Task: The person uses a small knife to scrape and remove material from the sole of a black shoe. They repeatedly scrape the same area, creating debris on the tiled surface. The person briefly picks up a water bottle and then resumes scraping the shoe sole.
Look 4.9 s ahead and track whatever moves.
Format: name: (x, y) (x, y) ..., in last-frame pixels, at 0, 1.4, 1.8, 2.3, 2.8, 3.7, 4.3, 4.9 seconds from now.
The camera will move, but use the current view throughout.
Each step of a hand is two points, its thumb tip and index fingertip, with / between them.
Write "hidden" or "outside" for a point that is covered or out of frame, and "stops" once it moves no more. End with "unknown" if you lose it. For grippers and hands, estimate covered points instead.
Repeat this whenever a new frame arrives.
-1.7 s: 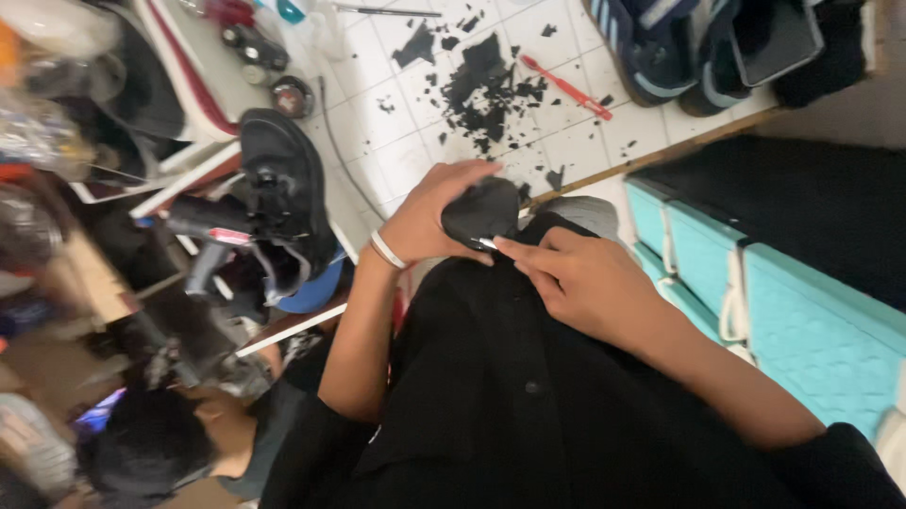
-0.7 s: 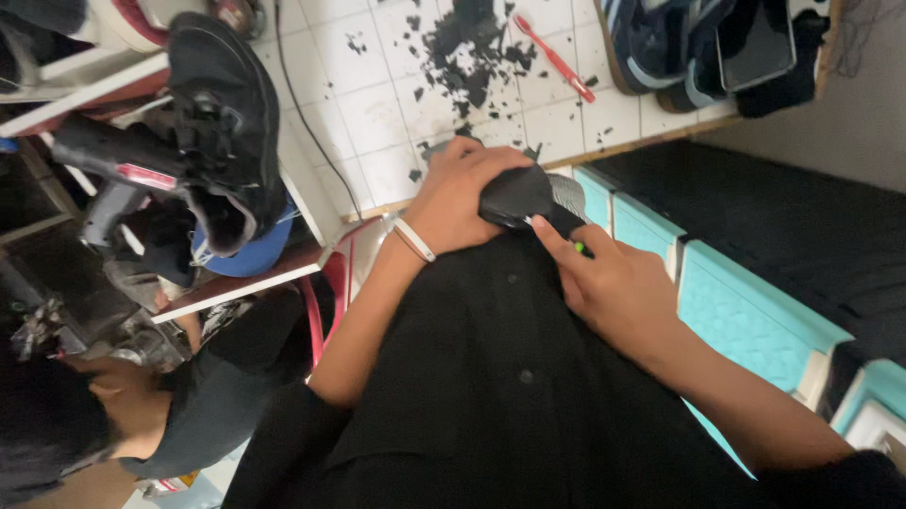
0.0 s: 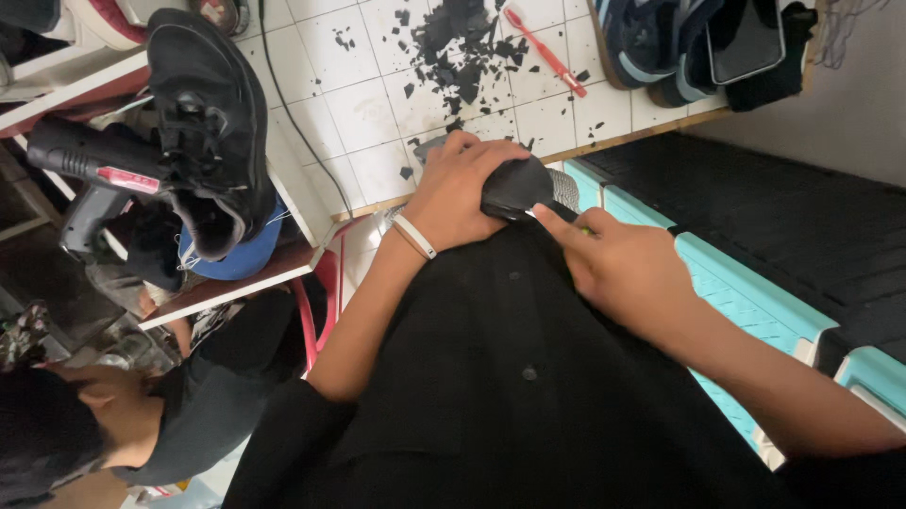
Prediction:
black shoe with worn sole: (512, 188) (500, 207) (495, 211) (453, 200) (441, 183) (459, 159) (445, 153) (477, 194)
small knife with green and black handle: (558, 221) (536, 235) (525, 187) (519, 112) (505, 138) (508, 168) (497, 157) (532, 200)
left hand: (509, 220)/(528, 158) (488, 230)/(523, 180) (485, 236)/(517, 186) (457, 232)/(470, 166) (459, 217)/(418, 136) (481, 181)/(448, 103) (463, 164)/(443, 96) (494, 230)/(480, 147)
right hand: (573, 246)/(542, 211) (535, 235)/(513, 206) (523, 185)/(511, 174) (503, 64)/(493, 82) (482, 140)/(473, 118) (491, 178)/(488, 146) (480, 167)/(487, 146) (499, 243)/(499, 180)

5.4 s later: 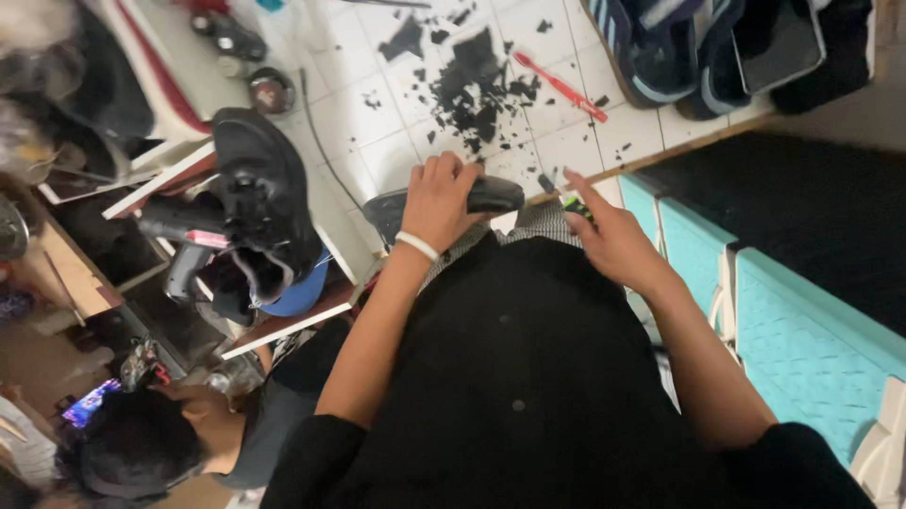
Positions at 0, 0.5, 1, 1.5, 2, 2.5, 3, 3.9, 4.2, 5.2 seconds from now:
black shoe with worn sole: (453, 202) (473, 199) (476, 195) (461, 198) (460, 196) (458, 189) (457, 187) (461, 182) stops
small knife with green and black handle: (563, 197) (578, 211) (562, 197) (537, 186) (566, 195) (568, 191) (566, 190) (561, 173) (562, 172) (555, 176)
left hand: (484, 217)/(476, 175) (497, 213)/(496, 170) (499, 209)/(491, 167) (492, 213)/(493, 171) (498, 207)/(490, 170) (499, 195)/(491, 168) (501, 189)/(489, 165) (495, 182)/(488, 162) (494, 181)/(486, 159) (509, 186)/(493, 159)
right hand: (570, 220)/(564, 176) (577, 219)/(571, 205) (567, 208)/(558, 197) (541, 193)/(536, 186) (570, 203)/(560, 186) (570, 197)/(558, 181) (569, 197)/(558, 180) (564, 181)/(552, 163) (565, 184)/(552, 164) (549, 178)/(543, 169)

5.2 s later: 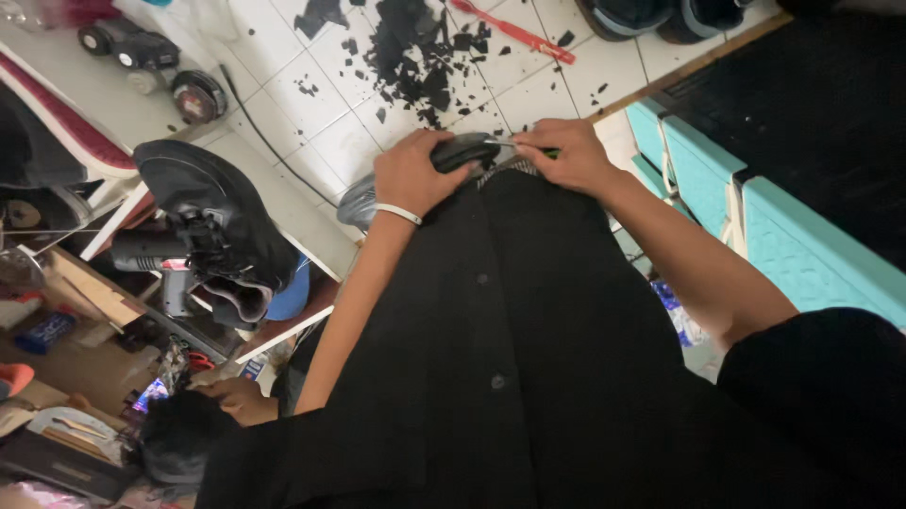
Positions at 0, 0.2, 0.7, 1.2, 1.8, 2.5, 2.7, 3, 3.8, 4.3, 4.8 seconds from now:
black shoe with worn sole: (425, 170) (423, 170) (419, 170) (419, 170) (418, 170) (423, 190) (424, 187) (414, 200) (404, 225) (399, 208) (399, 182)
small knife with green and black handle: (524, 146) (519, 138) (514, 132) (511, 126) (502, 125) (548, 151) (514, 166) (484, 172) (438, 229) (418, 208) (414, 181)
left hand: (473, 166)/(452, 137) (471, 163)/(450, 136) (472, 155)/(447, 135) (470, 164)/(446, 136) (465, 156)/(440, 132) (397, 224)/(378, 174) (400, 244)/(387, 181) (398, 254)/(375, 199) (451, 268)/(382, 231) (448, 258)/(386, 211) (432, 243)/(380, 189)
right hand: (517, 149)/(509, 139) (514, 142)/(514, 141) (518, 133)/(518, 133) (520, 131)/(523, 124) (517, 136)/(521, 134) (545, 172)/(548, 137) (511, 180)/(510, 148) (476, 189)/(476, 151) (443, 242)/(439, 222) (425, 224)/(436, 223) (428, 203)/(423, 185)

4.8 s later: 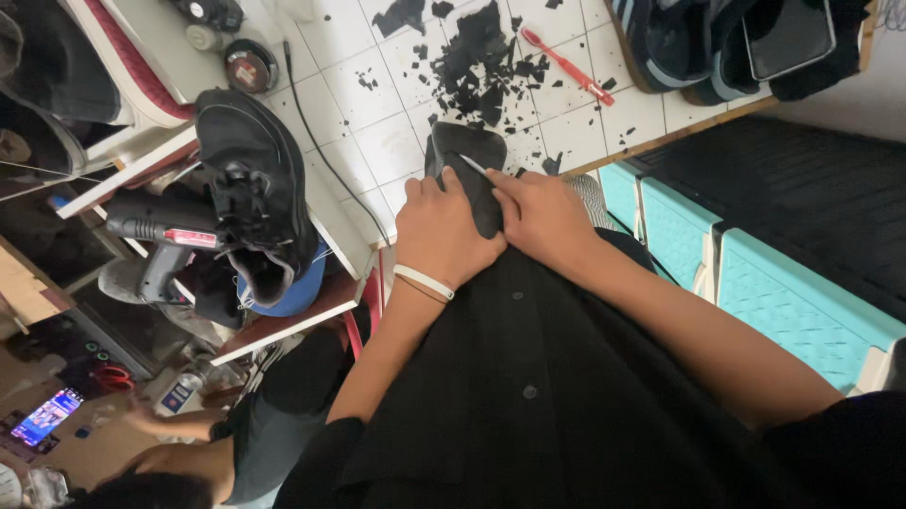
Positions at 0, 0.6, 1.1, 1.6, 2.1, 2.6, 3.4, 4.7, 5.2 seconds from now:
black shoe with worn sole: (469, 173) (465, 174) (464, 189) (458, 180) (450, 181) (459, 185) (477, 197) (478, 189) (477, 183)
small knife with green and black handle: (486, 173) (475, 166) (468, 169) (458, 167) (443, 170) (457, 140) (504, 197) (517, 181) (494, 166)
left hand: (492, 235)/(446, 177) (494, 235)/(445, 176) (498, 245)/(434, 190) (496, 237)/(432, 185) (493, 242)/(427, 186) (503, 246)/(442, 184) (533, 260)/(463, 182) (488, 213)/(454, 159) (487, 209)/(451, 154)
right hand: (499, 193)/(489, 179) (487, 183)/(475, 169) (495, 184)/(470, 167) (471, 182)/(459, 170) (452, 182)/(446, 172) (471, 159)/(470, 151) (514, 204)/(503, 191) (519, 193)/(509, 180) (508, 181)/(500, 174)

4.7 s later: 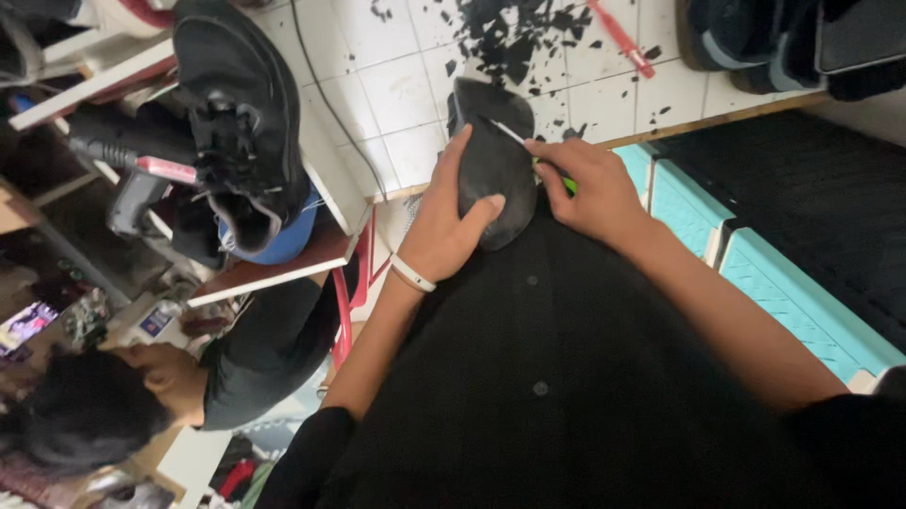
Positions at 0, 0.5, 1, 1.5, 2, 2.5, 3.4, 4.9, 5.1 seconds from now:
black shoe with worn sole: (493, 160) (492, 153) (491, 163) (474, 155) (490, 165) (485, 186) (468, 192) (434, 175) (438, 175)
small knife with green and black handle: (535, 154) (513, 134) (507, 135) (507, 140) (535, 113) (490, 111) (557, 113) (485, 156) (487, 146)
left hand: (501, 190)/(469, 121) (500, 184)/(466, 114) (494, 194)/(465, 132) (459, 184)/(441, 123) (486, 201)/(459, 140) (496, 214)/(466, 147) (458, 215)/(430, 161) (421, 204)/(405, 150) (425, 203)/(408, 150)
right hand: (535, 168)/(527, 152) (526, 153)/(518, 144) (515, 159)/(515, 158) (514, 153)/(501, 140) (510, 143)/(536, 110) (486, 132)/(489, 108) (551, 142)/(557, 94) (503, 190)/(496, 164) (502, 176)/(495, 152)

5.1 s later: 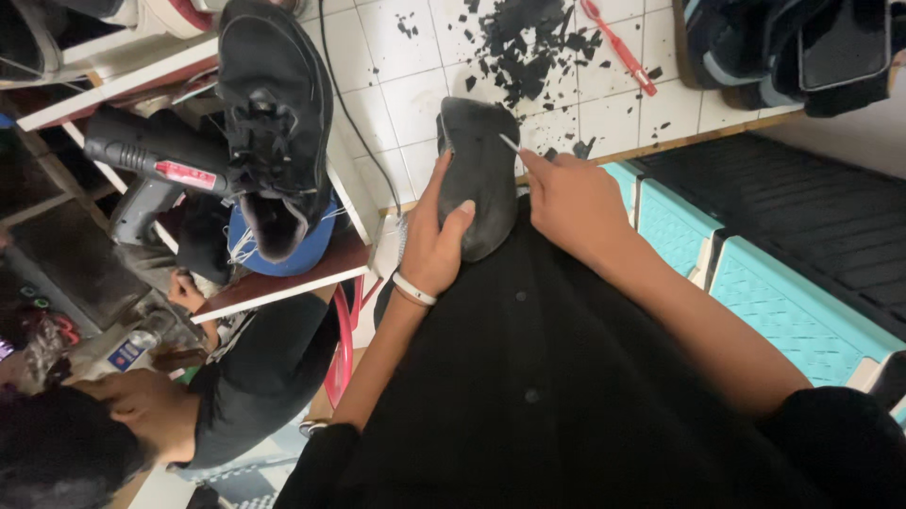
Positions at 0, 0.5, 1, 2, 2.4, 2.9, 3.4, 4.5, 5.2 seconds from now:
black shoe with worn sole: (477, 174) (482, 165) (488, 181) (495, 166) (492, 163) (494, 172) (506, 155) (486, 172) (484, 120)
small knife with green and black handle: (517, 150) (519, 138) (564, 171) (534, 139) (540, 156) (555, 148) (520, 158) (535, 184) (523, 160)
left hand: (467, 201)/(446, 151) (474, 190)/(452, 142) (478, 211)/(455, 165) (493, 199)/(464, 151) (489, 194)/(457, 150) (482, 206)/(460, 154) (529, 220)/(493, 160) (475, 132)/(460, 133) (474, 111)/(467, 113)
right hand: (533, 178)/(523, 157) (524, 181)/(521, 135) (564, 182)/(556, 160) (546, 175)/(540, 147) (551, 139)/(536, 130) (567, 162)/(554, 135) (532, 183)/(528, 159) (536, 195)/(529, 168) (531, 175)/(520, 145)

